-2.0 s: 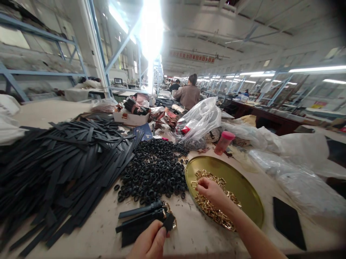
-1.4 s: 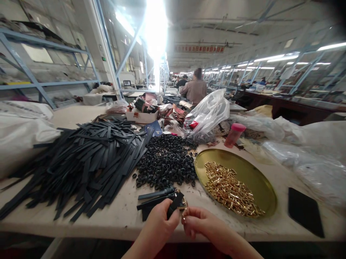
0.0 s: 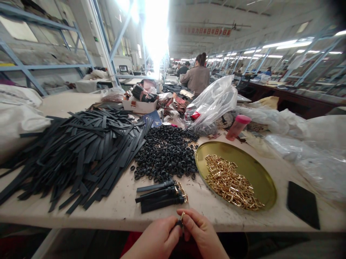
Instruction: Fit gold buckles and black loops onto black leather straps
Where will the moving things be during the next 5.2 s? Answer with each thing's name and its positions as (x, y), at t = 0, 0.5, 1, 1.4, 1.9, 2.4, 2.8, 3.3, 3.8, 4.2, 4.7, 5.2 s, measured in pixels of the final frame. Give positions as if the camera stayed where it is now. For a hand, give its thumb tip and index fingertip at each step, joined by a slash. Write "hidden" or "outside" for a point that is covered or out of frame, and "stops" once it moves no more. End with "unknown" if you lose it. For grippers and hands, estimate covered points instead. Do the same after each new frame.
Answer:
black leather strap: (179, 224) (184, 225) (184, 223) (185, 224) (183, 208) (178, 200) (181, 197) (176, 219) (173, 220) (175, 215) (176, 219) (182, 245)
gold buckle: (182, 217) (192, 212) (179, 223) (178, 223) (175, 208) (176, 211) (177, 214) (178, 218) (179, 214) (185, 204) (191, 211) hidden
black keeper loop: hidden hidden hidden hidden hidden (192, 175) (186, 193) (182, 215) (181, 222) (180, 213) (180, 218) hidden
left hand: (182, 225)/(188, 238) (184, 232)/(184, 242) (183, 227)/(183, 239) (180, 228)/(178, 240) (182, 216)/(175, 220) (179, 202)/(178, 207) (181, 200)/(182, 208) (179, 221)/(182, 209) (177, 219)/(173, 218) (181, 218)/(179, 217) (181, 220)/(181, 219) (180, 250)/(189, 240)
right hand: (184, 216)/(177, 214) (191, 216)/(187, 211) (188, 219)/(186, 229) (183, 224)/(184, 230) (178, 210)/(183, 215) (196, 178)/(193, 181) (188, 188)/(187, 197) (185, 212)/(183, 211) (183, 218)/(178, 219) (183, 205)/(186, 212) (181, 212)/(182, 216) (189, 239)/(185, 245)

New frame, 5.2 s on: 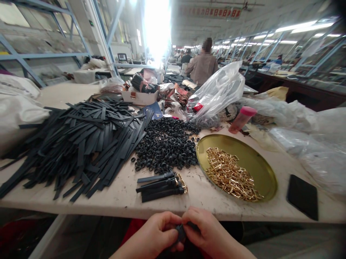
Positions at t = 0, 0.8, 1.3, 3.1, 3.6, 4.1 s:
black leather strap: (180, 232) (181, 244) (173, 215) hidden hidden hidden
black leather strap: hidden hidden hidden hidden (81, 155) (164, 195)
left hand: (178, 237)/(187, 228) (176, 244)/(186, 233) (172, 220)/(177, 229) (22, 211)/(23, 207) (85, 155)/(89, 155) unknown
right hand: (187, 227)/(183, 233) (186, 241)/(185, 239) (177, 215)/(173, 217) unknown

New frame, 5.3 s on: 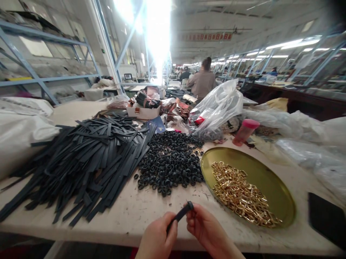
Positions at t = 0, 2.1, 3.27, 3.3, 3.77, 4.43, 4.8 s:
black leather strap: (178, 217) (183, 224) hidden hidden (182, 192) (179, 205) (183, 222)
gold buckle: hidden hidden hidden hidden (192, 194) (188, 217) (194, 218)
right hand: (190, 204)/(187, 208) (192, 222)/(190, 223) (223, 180)/(223, 180) (223, 180)/(223, 180) (195, 190)/(199, 195) (192, 222)/(190, 224) (195, 223)/(196, 228)

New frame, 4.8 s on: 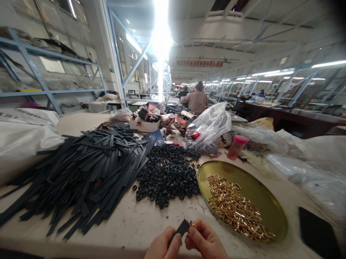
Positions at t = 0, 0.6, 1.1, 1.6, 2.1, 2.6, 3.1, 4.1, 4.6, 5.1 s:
black leather strap: (180, 231) (184, 230) (184, 239) (187, 246) (189, 254) (182, 230) (177, 214) (175, 220) (175, 215) (178, 229)
gold buckle: (190, 226) (182, 230) (183, 240) (181, 250) (181, 256) (175, 231) hidden hidden hidden hidden
black keeper loop: hidden hidden hidden hidden hidden hidden hidden (191, 200) (187, 205) (185, 224)
left hand: (183, 235)/(182, 246) (185, 240)/(185, 250) (185, 244)/(185, 253) (186, 252)/outside outside (181, 234)/(181, 232) (178, 214)/(177, 223) (175, 220)/(175, 229) (177, 215)/(176, 223) (183, 230)/(184, 236)
right hand: (191, 229)/(192, 236) (186, 230)/(185, 233) (188, 230)/(187, 246) (188, 237)/(189, 251) (184, 254)/outside (187, 210)/(187, 218) (194, 190)/(191, 189) (193, 201)/(193, 201) (186, 208)/(188, 211) (187, 221)/(186, 223)

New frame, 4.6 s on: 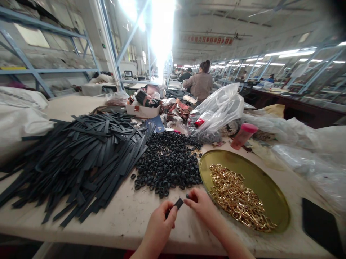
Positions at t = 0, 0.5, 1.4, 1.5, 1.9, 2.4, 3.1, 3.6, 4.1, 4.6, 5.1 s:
black leather strap: (176, 206) (179, 223) (176, 246) (175, 245) (175, 236) (182, 250) outside (181, 247) (174, 220) (170, 215) (170, 213)
black keeper loop: hidden hidden hidden hidden (178, 235) hidden hidden hidden hidden (180, 211) (186, 209)
gold buckle: hidden hidden (183, 235) (186, 233) (196, 228) hidden hidden hidden hidden hidden (194, 208)
black keeper loop: (188, 196) (186, 216) (185, 245) (185, 245) (183, 234) hidden hidden hidden hidden (185, 210) (190, 208)
black leather strap: hidden hidden hidden hidden hidden hidden hidden hidden hidden (125, 160) (169, 243)
left hand: (177, 207)/(176, 215) (184, 223)/(185, 229) (180, 245)/(176, 246) (179, 243)/(177, 244) (183, 241)/(181, 235) outside/(185, 251) outside (180, 255)/outside (169, 207)/(165, 214) (122, 168)/(121, 170) (172, 234)/(171, 211)
right hand: (186, 199)/(189, 201) (189, 216)/(187, 215) (188, 248)/(181, 251) (187, 245)/(185, 250) (185, 227)/(188, 225) (185, 250)/(184, 254) (188, 258)/outside (186, 244)/(183, 249) unknown

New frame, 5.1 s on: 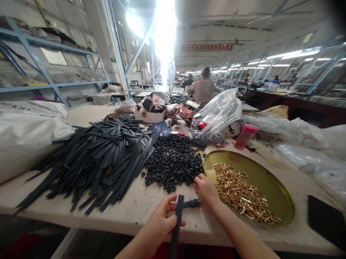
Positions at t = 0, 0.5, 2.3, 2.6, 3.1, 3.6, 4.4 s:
black leather strap: (177, 223) (186, 202) (191, 206) (193, 203) (186, 195) (188, 214) (194, 219)
gold buckle: hidden hidden hidden (216, 177) (194, 197) (195, 206) (190, 221)
left hand: (180, 215)/(178, 199) (184, 204)/(185, 212) (190, 209)/(192, 216) (192, 206)/(193, 211) (193, 197)/(190, 204) (188, 218)/(191, 228) (193, 220)/(187, 229)
right hand: (196, 184)/(194, 186) (192, 199)/(188, 199) (218, 183)/(219, 185) (217, 180)/(215, 181) (192, 199)/(188, 192) (197, 206)/(193, 202) (193, 218)/(193, 226)

